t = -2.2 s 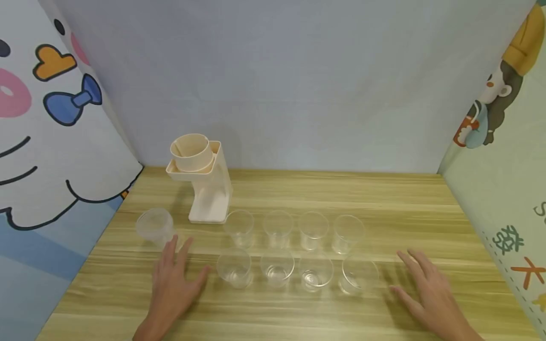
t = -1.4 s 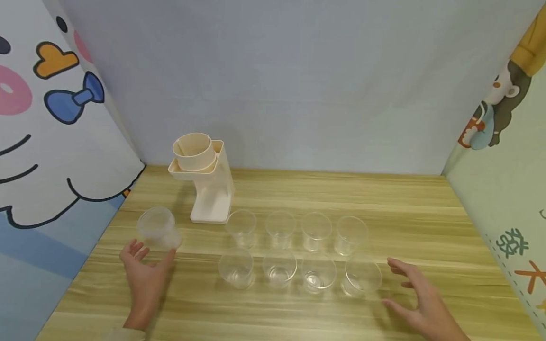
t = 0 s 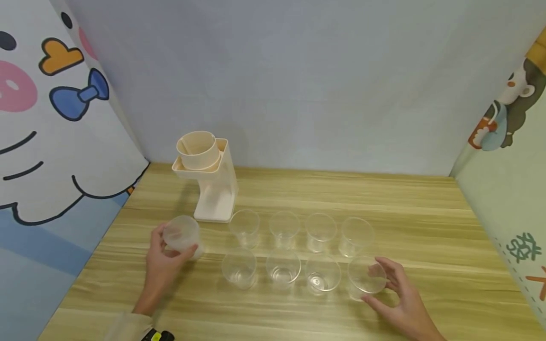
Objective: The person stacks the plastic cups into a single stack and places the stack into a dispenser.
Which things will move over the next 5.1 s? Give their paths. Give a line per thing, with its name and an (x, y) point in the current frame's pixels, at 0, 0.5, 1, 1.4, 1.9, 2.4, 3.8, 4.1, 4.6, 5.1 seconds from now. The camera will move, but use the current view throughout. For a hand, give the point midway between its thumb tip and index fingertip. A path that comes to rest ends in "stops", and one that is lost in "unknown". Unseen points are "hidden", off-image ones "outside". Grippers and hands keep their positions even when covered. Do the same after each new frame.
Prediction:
stack of clear plastic cups: (183, 237) (192, 240) (195, 243) stops
clear plastic cup: (367, 277) (371, 277) (373, 278) (371, 277) (356, 267) (331, 258) (277, 239) (265, 235) (251, 232) (236, 230)
left hand: (187, 231) (195, 233) (198, 235) stops
right hand: (361, 271) (366, 271) (368, 272) (367, 270) (351, 261) (327, 251) (276, 233) (266, 229) (252, 226) (237, 223)

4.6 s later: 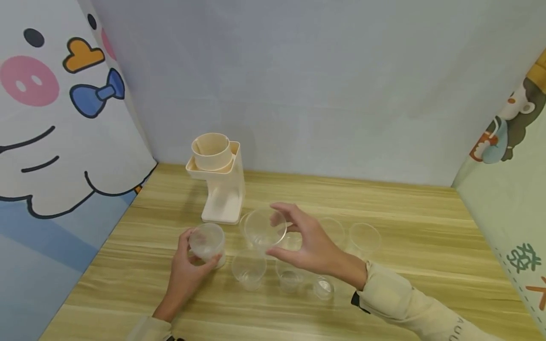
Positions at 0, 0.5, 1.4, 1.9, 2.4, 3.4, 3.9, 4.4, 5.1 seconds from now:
clear plastic cup: (265, 231) (251, 229) (230, 222) (215, 222) (204, 219) (204, 231) (206, 240) (206, 242) hidden
right hand: (266, 225) (251, 222) (232, 218) (219, 214) (209, 212) (207, 221) (210, 229) (212, 232) (219, 231)

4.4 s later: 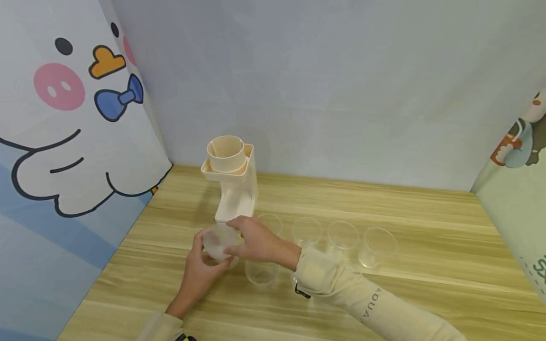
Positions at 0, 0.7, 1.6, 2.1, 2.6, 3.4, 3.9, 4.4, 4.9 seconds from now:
right hand: (226, 233) (233, 232) (262, 233) (287, 235) (301, 237) (331, 239) (346, 237) (358, 237) (367, 237)

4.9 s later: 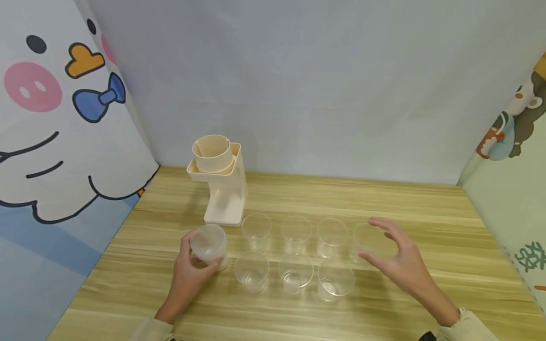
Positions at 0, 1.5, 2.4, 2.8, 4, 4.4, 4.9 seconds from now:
clear plastic cup: (368, 242) (370, 241) (376, 239) (376, 236) (357, 231) (349, 230) (339, 230)
right hand: (354, 233) (363, 234) (369, 230) (368, 229) (351, 225) (344, 224) (335, 223)

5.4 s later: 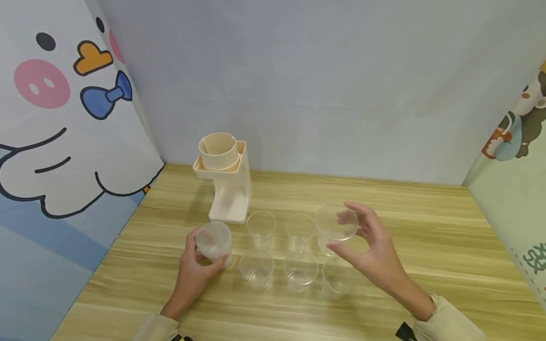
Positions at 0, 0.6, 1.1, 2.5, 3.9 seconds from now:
clear plastic cup: (336, 227) (319, 227) (306, 223) (262, 217) (219, 214)
right hand: (330, 222) (313, 221) (301, 217) (257, 211) (222, 208)

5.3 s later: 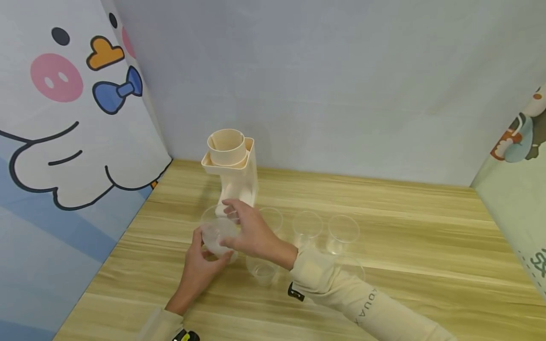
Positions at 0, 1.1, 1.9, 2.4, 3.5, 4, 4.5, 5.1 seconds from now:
right hand: (222, 218) (222, 226) (228, 227) (236, 228) (257, 236) (268, 238) (278, 244) (288, 248)

